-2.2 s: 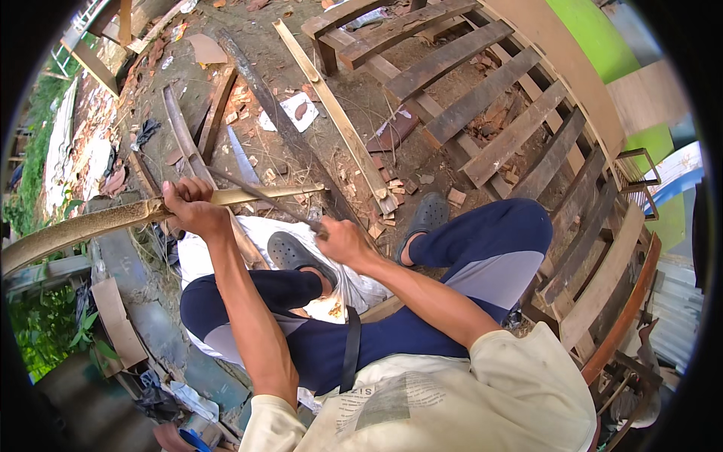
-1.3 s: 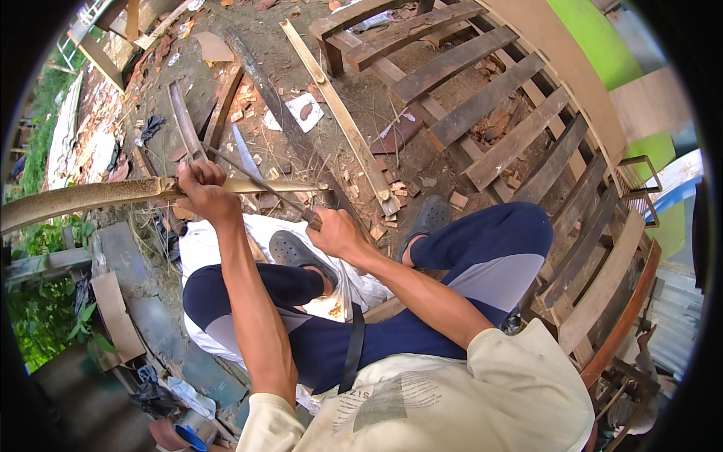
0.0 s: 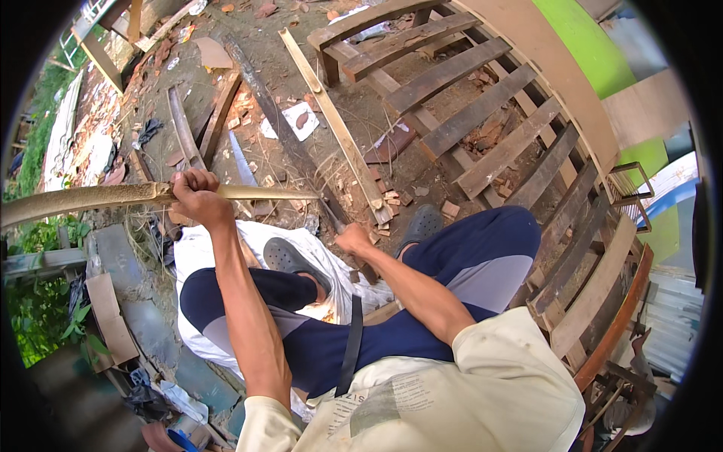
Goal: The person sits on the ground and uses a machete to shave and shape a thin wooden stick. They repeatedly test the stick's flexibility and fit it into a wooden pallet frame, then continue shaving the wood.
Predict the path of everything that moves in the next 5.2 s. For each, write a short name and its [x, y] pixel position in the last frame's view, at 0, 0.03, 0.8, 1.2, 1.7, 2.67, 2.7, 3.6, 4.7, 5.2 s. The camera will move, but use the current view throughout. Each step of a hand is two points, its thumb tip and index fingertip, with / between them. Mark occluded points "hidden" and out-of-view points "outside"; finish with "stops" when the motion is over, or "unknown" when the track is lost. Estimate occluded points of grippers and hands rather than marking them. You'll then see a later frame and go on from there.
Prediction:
long split bamboo strip: [160, 192] [163, 187] [166, 181] [161, 192] [173, 173] [166, 144] [167, 141] [159, 149] [153, 166] [160, 155]
machete: [329, 212] [329, 212] [305, 209] [331, 216] [330, 214] [322, 207] [322, 206] [289, 196] [321, 208] [325, 211]
left hand: [178, 173]/[192, 190] [180, 170]/[194, 188] [186, 161]/[198, 181] [182, 170]/[191, 187] [195, 152]/[201, 172] [185, 133]/[193, 143] [189, 129]/[197, 140] [182, 135]/[189, 150] [175, 147]/[182, 162] [182, 143]/[190, 160]
right hand: [342, 239]/[347, 240] [339, 239]/[344, 240] [315, 234]/[319, 235] [341, 246]/[346, 246] [333, 242]/[338, 247] [329, 235]/[333, 242] [330, 234]/[333, 241] [308, 231]/[315, 232] [327, 236]/[330, 241] [328, 237]/[334, 235]

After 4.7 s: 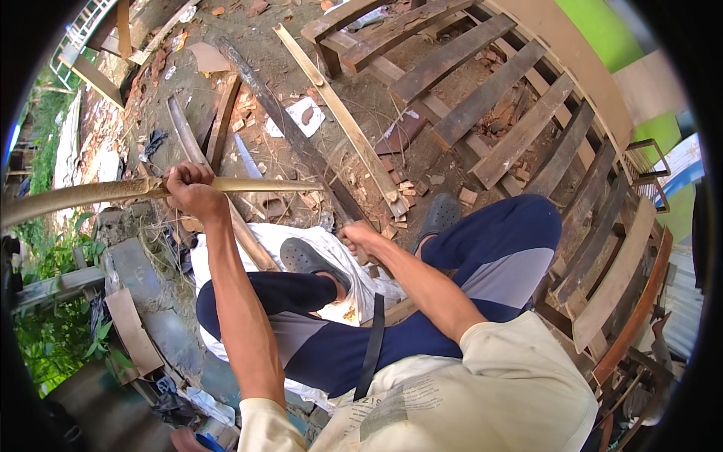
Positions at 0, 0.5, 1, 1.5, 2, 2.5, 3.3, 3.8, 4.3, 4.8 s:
long split bamboo strip: [155, 186] [159, 174] [162, 179] [158, 225] [158, 229] [160, 213] [157, 210] [159, 227] [178, 230] [182, 216]
machete: [336, 205] [340, 207] [306, 199] [297, 200] [310, 207] [340, 212] [259, 194] [241, 210] [336, 238] [342, 221]
left hand: [175, 164]/[184, 178] [180, 159]/[191, 175] [183, 162]/[191, 176] [174, 201]/[186, 213] [172, 206]/[182, 217] [179, 191]/[191, 203] [178, 188]/[189, 201] [177, 203]/[188, 215] [194, 205]/[201, 215] [198, 189]/[204, 202]
right hand: [344, 232]/[347, 237] [345, 234]/[351, 231] [330, 230]/[335, 230] [338, 235]/[342, 231] [339, 239]/[342, 237] [346, 239]/[351, 238] [306, 236]/[311, 234] [297, 252]/[306, 249] [340, 257]/[346, 254] [348, 250]/[355, 247]

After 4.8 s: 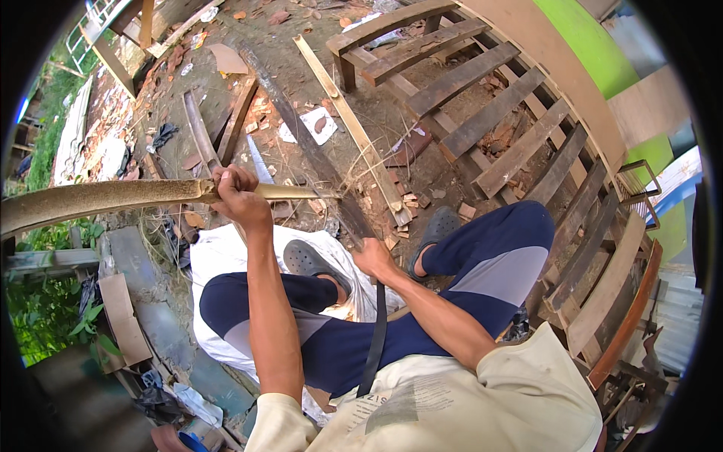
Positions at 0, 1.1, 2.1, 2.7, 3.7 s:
long split bamboo strip: [203, 191] [190, 181] [151, 228] [161, 215] [157, 233]
machete: [349, 223] [347, 216] [390, 210] [362, 172] [341, 156]
left hand: [225, 167]/[228, 180] [215, 160]/[219, 173] [167, 204]/[177, 214] [152, 227]/[194, 209] [59, 220]/[87, 236]
right hand: [353, 251]/[359, 249] [354, 244]/[359, 244] [385, 227]/[390, 225] [378, 212]/[389, 200] [362, 218]/[366, 204]

